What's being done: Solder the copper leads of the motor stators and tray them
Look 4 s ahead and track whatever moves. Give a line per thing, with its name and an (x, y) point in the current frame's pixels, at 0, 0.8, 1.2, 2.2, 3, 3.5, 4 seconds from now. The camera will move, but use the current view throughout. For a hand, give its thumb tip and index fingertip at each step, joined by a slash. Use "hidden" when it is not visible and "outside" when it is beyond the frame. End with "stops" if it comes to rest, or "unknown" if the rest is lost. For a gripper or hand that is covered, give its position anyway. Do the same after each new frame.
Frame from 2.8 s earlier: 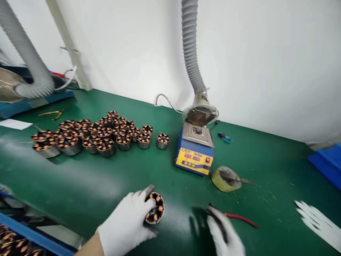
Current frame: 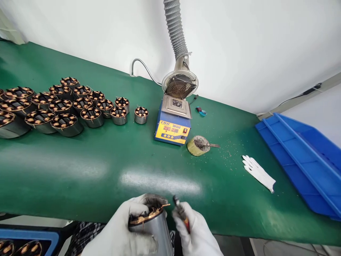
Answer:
copper-wound motor stator: (151, 229) (161, 197) (159, 195) (164, 195) (159, 193) (155, 193) (154, 193)
red-handled cutting pliers: (182, 214) (208, 179) stops
left hand: (153, 215)/(162, 204) (174, 213)/(172, 184) (155, 164)/(156, 165) (158, 208)/(163, 181) (140, 164)/(144, 156) (151, 169)/(149, 169) (155, 171)/(152, 167)
right hand: (179, 212)/(175, 215) (169, 206)/(155, 186) (167, 190)/(152, 181) (172, 183)/(154, 181) (143, 201)/(161, 173) (140, 199)/(160, 176) (140, 199)/(163, 176)

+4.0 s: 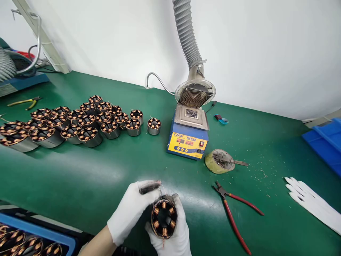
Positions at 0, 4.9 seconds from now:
copper-wound motor stator: (164, 218) (185, 169)
left hand: (165, 193)/(163, 186) (173, 201)/(176, 179)
right hand: (149, 222)/(175, 196) (191, 170)/(187, 171)

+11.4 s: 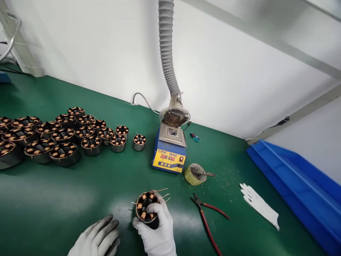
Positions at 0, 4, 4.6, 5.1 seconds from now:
copper-wound motor stator: (139, 142) (139, 226) (149, 245) (153, 243)
left hand: (117, 244)/(118, 231) (140, 241)/(146, 214) (158, 247)/(152, 233) outside/(153, 248)
right hand: (141, 217)/(146, 214) (167, 234)/(160, 215) (176, 210)/(184, 225) (197, 214)/(207, 209)

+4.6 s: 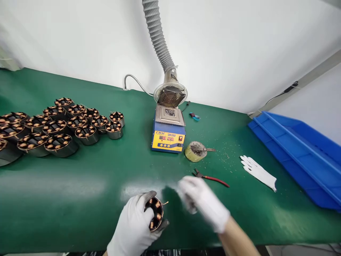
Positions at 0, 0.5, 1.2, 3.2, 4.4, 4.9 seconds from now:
copper-wound motor stator: (152, 214) (154, 214) (156, 241) (158, 254) (161, 210) (163, 210)
red-handled cutting pliers: (207, 181) (205, 185) (186, 217) hidden (209, 189) (209, 189)
left hand: (163, 215)/(156, 205) (160, 224)/(158, 216) (164, 225)/(169, 222) outside/(182, 255) (161, 218)/(165, 196) (155, 228)/(160, 191)
right hand: (177, 184)/(185, 195) (199, 186)/(209, 181) (181, 218)/(174, 206) unknown

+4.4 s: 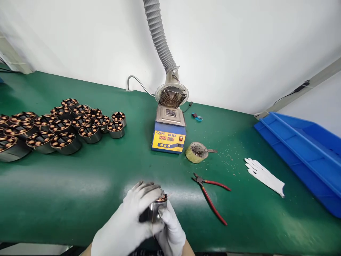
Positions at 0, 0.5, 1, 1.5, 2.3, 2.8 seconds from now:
copper-wound motor stator: (158, 210) (160, 210) (163, 209) (157, 220) (152, 217) (153, 217)
left hand: (157, 218)/(163, 195) (151, 227)/(158, 190) (149, 229)/(158, 184) (146, 192)/(147, 179) (137, 177)/(139, 175) (144, 178)/(143, 171)
right hand: (162, 209)/(148, 190) (170, 198)/(161, 197) (169, 211)/(156, 195) (163, 201)/(147, 206) (136, 225)/(159, 196) (139, 225)/(165, 192)

